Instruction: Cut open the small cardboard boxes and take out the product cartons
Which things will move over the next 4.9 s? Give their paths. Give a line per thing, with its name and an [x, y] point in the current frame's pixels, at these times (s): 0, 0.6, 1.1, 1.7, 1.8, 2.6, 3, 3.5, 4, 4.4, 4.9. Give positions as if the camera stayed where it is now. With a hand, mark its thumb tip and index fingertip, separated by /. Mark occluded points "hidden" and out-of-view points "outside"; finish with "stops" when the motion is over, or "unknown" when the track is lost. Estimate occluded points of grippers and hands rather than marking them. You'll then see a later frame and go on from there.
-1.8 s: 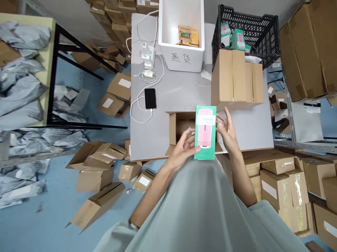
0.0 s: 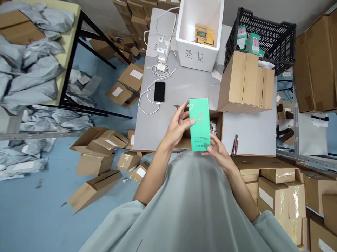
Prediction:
left hand: [195, 119]/[190, 101] [184, 112]/[190, 107] [188, 114]/[187, 106] [182, 109]/[183, 99] [180, 109]/[185, 101] [191, 114]/[188, 102] [188, 113]/[190, 103] [192, 115]/[189, 104] [182, 110]/[188, 104] [190, 114]/[190, 109] [191, 114]/[189, 105]
right hand: [206, 147]/[204, 133] [208, 146]/[201, 143] [203, 147]/[202, 132] [203, 147]/[202, 133] [206, 147]/[201, 139] [203, 146]/[205, 130] [211, 146]/[203, 143] [203, 146]/[205, 130] [208, 146]/[201, 139] [205, 148]/[202, 136] [204, 146]/[205, 131]

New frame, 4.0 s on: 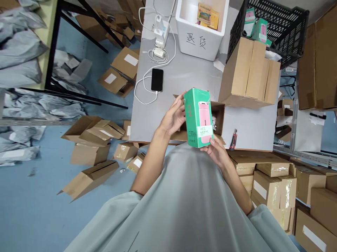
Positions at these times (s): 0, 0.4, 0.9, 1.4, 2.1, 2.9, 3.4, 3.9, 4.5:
green product carton with pink bottle picture: [198, 118] [196, 120] [197, 121] [198, 121] [195, 118] [201, 118] [201, 116] [202, 121] [229, 116]
left hand: [182, 99]/[188, 94] [191, 104]/[191, 99] [192, 104]/[190, 95] [192, 105]/[193, 100] [194, 105]/[188, 96] [194, 104]/[193, 95] [200, 105]/[194, 95] [195, 104]/[194, 96] [220, 107]/[212, 93]
right hand: [208, 139]/[201, 132] [205, 141]/[202, 128] [205, 139]/[206, 123] [210, 139]/[199, 138] [202, 138]/[208, 124] [205, 141]/[207, 124] [198, 139]/[211, 122] [206, 142]/[203, 127] [214, 138]/[222, 124]

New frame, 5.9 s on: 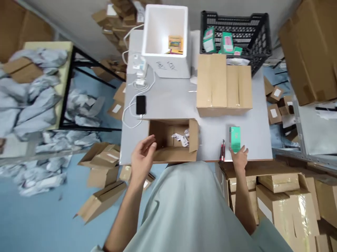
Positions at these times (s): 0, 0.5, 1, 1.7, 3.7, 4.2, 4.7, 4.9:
green product carton with pink bottle picture: [235, 139] [225, 142] [230, 140] [237, 128] hidden hidden hidden hidden
open cardboard box with crumpled paper: [173, 139] [163, 142] [164, 140] [164, 140] [163, 142] [97, 170] [6, 212] outside
left hand: [156, 144]/[153, 138] [130, 146]/[146, 145] [144, 139]/[151, 131] [224, 145]/[223, 126] [133, 147]/[144, 146] [69, 186]/[87, 175] outside/[1, 237] outside
right hand: [230, 148]/[241, 145] [194, 142]/[195, 138] [227, 148]/[241, 146] [231, 146]/[228, 138] unknown

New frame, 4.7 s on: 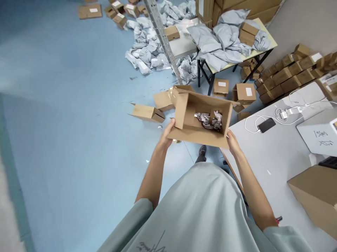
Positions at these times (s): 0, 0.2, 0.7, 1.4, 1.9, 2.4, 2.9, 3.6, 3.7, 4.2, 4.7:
open cardboard box with crumpled paper: [203, 118] [176, 102] [163, 109] stops
long taped cardboard box with white label: [319, 196] [319, 196] [319, 196] [319, 196] [319, 196] [319, 196] outside [318, 185] [307, 181] [285, 176] [277, 173]
left hand: [174, 119]/[179, 119] [145, 115]/[151, 115] [187, 133]/[185, 136] [296, 192]/[283, 184] [330, 237]/[322, 225] [329, 233]/[323, 211] outside [304, 181]/[299, 174] [296, 174]/[291, 166] [272, 167]/[264, 159] [265, 165]/[261, 155]
right hand: [225, 130]/[222, 129] [204, 116]/[203, 117] [222, 144]/[220, 144] [305, 229]/[293, 217] outside outside outside [316, 206]/[315, 204] [295, 197]/[303, 197] [327, 217]/[318, 211] [297, 215]/[291, 207]

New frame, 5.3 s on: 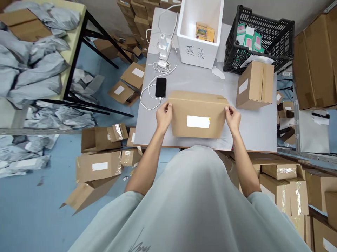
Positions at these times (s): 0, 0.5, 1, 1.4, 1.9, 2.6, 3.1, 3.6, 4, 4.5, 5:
long taped cardboard box with white label: [198, 115] [199, 109] [199, 113] [199, 113] [201, 111] [201, 115] [199, 128] [201, 129] [203, 121] [198, 128] [202, 129]
left hand: [171, 105]/[173, 102] [176, 107]/[176, 101] [171, 119]/[174, 118] [176, 122]/[179, 124] [172, 118]/[175, 115] [167, 115]/[170, 114] unknown
right hand: [225, 107]/[224, 108] [222, 106]/[221, 104] [225, 119]/[221, 120] [220, 131]/[216, 130] [227, 122]/[225, 120] [232, 121]/[227, 123] [225, 131]/[219, 137] [230, 112]/[219, 117] [235, 126]/[231, 121] [234, 134]/[236, 135] [235, 137]/[237, 137]

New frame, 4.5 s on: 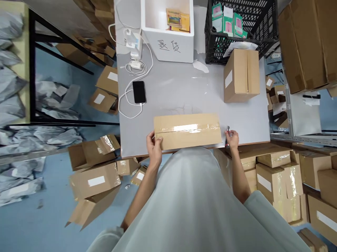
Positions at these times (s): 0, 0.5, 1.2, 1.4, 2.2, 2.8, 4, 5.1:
long taped cardboard box with white label: [187, 131] [190, 131] [184, 134] [183, 136] [182, 139] [184, 136] hidden [186, 130]
red and black utility knife: [228, 135] [227, 133] [147, 140] [133, 147] [133, 149] [223, 125] [231, 132] [231, 132]
left hand: [160, 136]/[155, 131] [163, 138]/[153, 123] [164, 141]/[165, 126] [164, 142]/[165, 127] [164, 145]/[166, 129] [161, 142]/[165, 127] unknown
right hand: [225, 131]/[228, 132] [227, 134]/[229, 133] [185, 134]/[185, 128] [177, 136]/[174, 134] [170, 139]/[168, 138] [225, 120]/[230, 118] unknown

